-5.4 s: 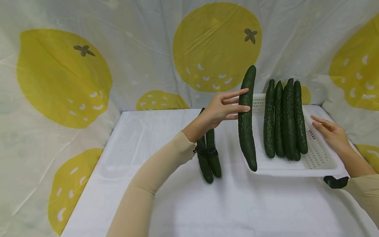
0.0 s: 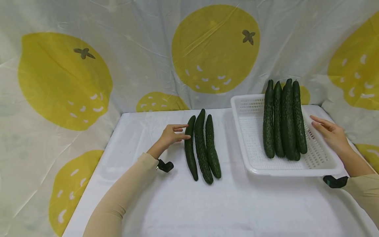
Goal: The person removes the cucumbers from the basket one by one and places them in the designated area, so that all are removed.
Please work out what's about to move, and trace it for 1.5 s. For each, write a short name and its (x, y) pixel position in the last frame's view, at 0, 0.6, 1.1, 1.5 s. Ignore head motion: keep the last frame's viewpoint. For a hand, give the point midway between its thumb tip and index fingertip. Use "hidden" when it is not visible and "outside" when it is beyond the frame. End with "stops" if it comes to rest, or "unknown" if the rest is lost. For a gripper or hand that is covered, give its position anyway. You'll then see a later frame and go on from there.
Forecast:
left hand: (185, 131) (196, 108) (224, 97) (243, 96)

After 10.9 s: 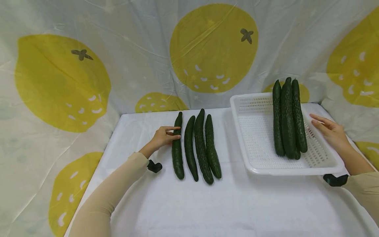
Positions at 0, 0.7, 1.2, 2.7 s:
left hand: (176, 132) (173, 131) (178, 112) (277, 102)

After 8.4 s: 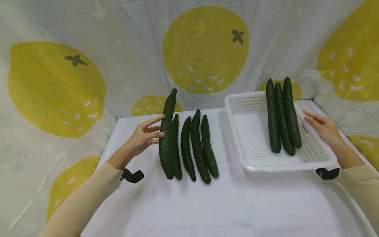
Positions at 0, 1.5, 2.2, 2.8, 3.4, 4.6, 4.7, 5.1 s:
dark green cucumber: (166, 134) (160, 143) (160, 146) (160, 150) stops
left hand: (160, 124) (155, 136) (156, 138) (154, 140) (153, 129) (222, 94) (229, 93) (248, 93)

